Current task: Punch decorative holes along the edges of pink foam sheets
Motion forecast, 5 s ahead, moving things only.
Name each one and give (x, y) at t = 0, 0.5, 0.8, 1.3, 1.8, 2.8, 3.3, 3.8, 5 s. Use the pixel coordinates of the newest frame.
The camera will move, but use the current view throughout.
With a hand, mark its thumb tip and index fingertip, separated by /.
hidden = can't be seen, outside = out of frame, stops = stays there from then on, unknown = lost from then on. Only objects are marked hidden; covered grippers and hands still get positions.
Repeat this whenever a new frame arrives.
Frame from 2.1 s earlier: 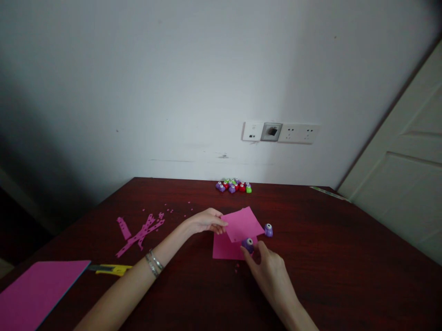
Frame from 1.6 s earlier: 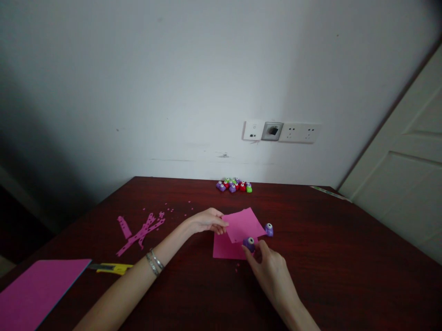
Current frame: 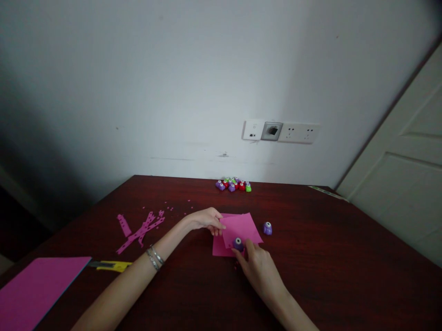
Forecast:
purple craft punch: (238, 245) (231, 243) stops
left hand: (228, 230)/(224, 231) (223, 230)/(218, 231) (223, 231)/(218, 231) (223, 232)/(223, 230) (223, 229)/(227, 212) (221, 243)/(230, 229) (227, 233)/(234, 225) (232, 220)/(223, 226) (235, 242)/(222, 246)
right hand: (238, 250)/(244, 253) (230, 246)/(234, 249) (228, 250)/(234, 249) (232, 252)/(233, 244) (232, 251)/(231, 248) (232, 253)/(230, 248) (231, 253)/(230, 244) (232, 233)/(241, 248) (223, 238)/(237, 252)

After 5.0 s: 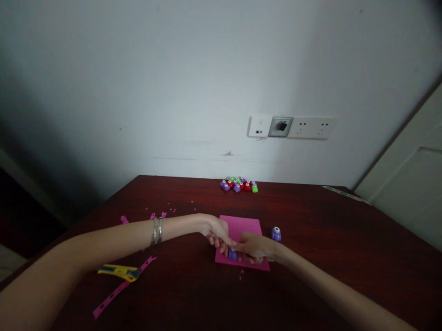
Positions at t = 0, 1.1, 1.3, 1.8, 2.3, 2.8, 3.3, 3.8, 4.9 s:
purple craft punch: (233, 254) (233, 255) (233, 255) (232, 254) (233, 255) (233, 254) (233, 254) (233, 255) (233, 267)
left hand: (240, 250)/(225, 253) (238, 249)/(223, 251) (238, 250)/(224, 251) (238, 251)/(225, 251) (240, 251)/(225, 254) (230, 221)/(227, 221) (226, 232)/(227, 230) (224, 250)/(233, 228) (224, 249)/(233, 230)
right hand: (227, 245)/(241, 260) (226, 243)/(245, 260) (226, 243)/(246, 260) (226, 245)/(245, 260) (226, 245)/(244, 259) (230, 245)/(244, 259) (231, 243)/(240, 253) (230, 245)/(237, 249) (231, 266)/(237, 271)

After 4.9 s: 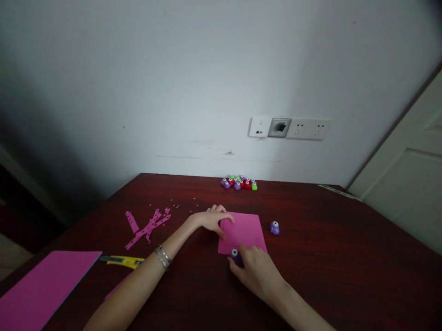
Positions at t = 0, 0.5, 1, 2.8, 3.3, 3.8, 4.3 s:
purple craft punch: (235, 257) (286, 226) (290, 229) stops
purple craft punch: hidden hidden hidden (223, 181) (220, 179) (224, 198) (230, 216)
left hand: (226, 242)/(234, 224) (227, 242)/(234, 224) (226, 241)/(234, 224) (225, 185)/(224, 186) (223, 181)/(221, 182) (226, 201)/(225, 201) (233, 221)/(231, 221)
right hand: (233, 256)/(238, 261) (281, 225)/(291, 236) (286, 228)/(294, 238) (287, 230)/(291, 238) (287, 227)/(292, 237) (267, 230)/(273, 245) (250, 230)/(251, 238)

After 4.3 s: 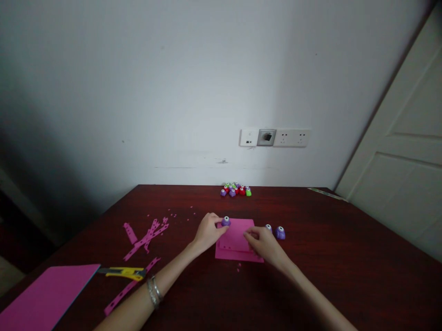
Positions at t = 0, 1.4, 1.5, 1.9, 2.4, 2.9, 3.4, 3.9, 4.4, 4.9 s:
small pink foam sheet: (237, 236) (237, 236) (237, 236) (237, 236) (236, 235) (236, 235) (236, 228) stops
purple craft punch: (226, 222) (239, 223) (240, 225) (243, 240) (242, 248) (240, 252) (245, 249) (246, 248) stops
left hand: (228, 226)/(227, 227) (226, 248)/(238, 230) (226, 245)/(238, 231) (220, 227)/(222, 229) (228, 237)/(226, 226) (226, 237)/(226, 226) (226, 229)/(225, 230) (230, 231)/(227, 231) stops
right hand: (244, 234)/(245, 241) (239, 230)/(236, 226) (241, 231)/(238, 227) (244, 246)/(240, 239) (244, 253)/(240, 254) (241, 258)/(240, 258) (245, 255)/(244, 250) (247, 253)/(247, 250) stops

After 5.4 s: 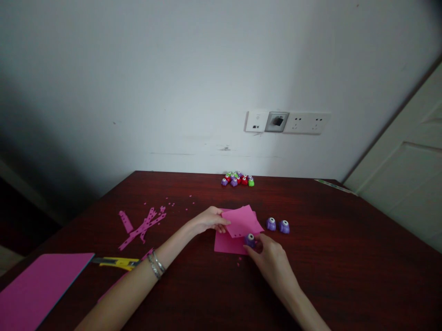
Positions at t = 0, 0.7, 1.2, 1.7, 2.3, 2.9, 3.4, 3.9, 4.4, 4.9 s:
purple craft punch: (250, 240) (251, 240) (247, 243) (242, 242) (239, 243) stops
left hand: (232, 225)/(230, 224) (233, 226)/(230, 224) (233, 231)/(229, 229) (230, 231)/(224, 229) (228, 227)/(231, 215) (229, 241)/(237, 222) (232, 218)/(235, 213) (242, 229)/(232, 236) (244, 241)/(232, 245) (244, 239)/(230, 244)
right hand: (250, 245)/(252, 243) (251, 244)/(252, 244) (248, 248)/(250, 247) (242, 249)/(246, 248) (245, 250)/(242, 241) (242, 248)/(241, 246) (244, 231)/(251, 234) (235, 234)/(250, 248) (233, 238)/(249, 249) (229, 236)/(251, 249)

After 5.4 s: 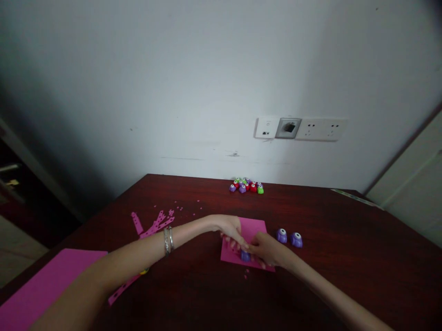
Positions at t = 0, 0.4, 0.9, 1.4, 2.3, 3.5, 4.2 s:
purple craft punch: (246, 255) (245, 253) (245, 251) (245, 252) (295, 244) (297, 247) (298, 249)
left hand: (252, 247)/(237, 246) (236, 228)/(241, 229) (240, 242)/(240, 234) (241, 241)/(240, 234) (241, 242)/(240, 234) (227, 197)/(228, 194) (235, 189)/(232, 190)
right hand: (241, 245)/(257, 261) (245, 241)/(251, 250) (245, 253)/(255, 262) (243, 252)/(250, 259) (293, 245)/(298, 254) (294, 247)/(299, 258) (292, 248)/(293, 257)

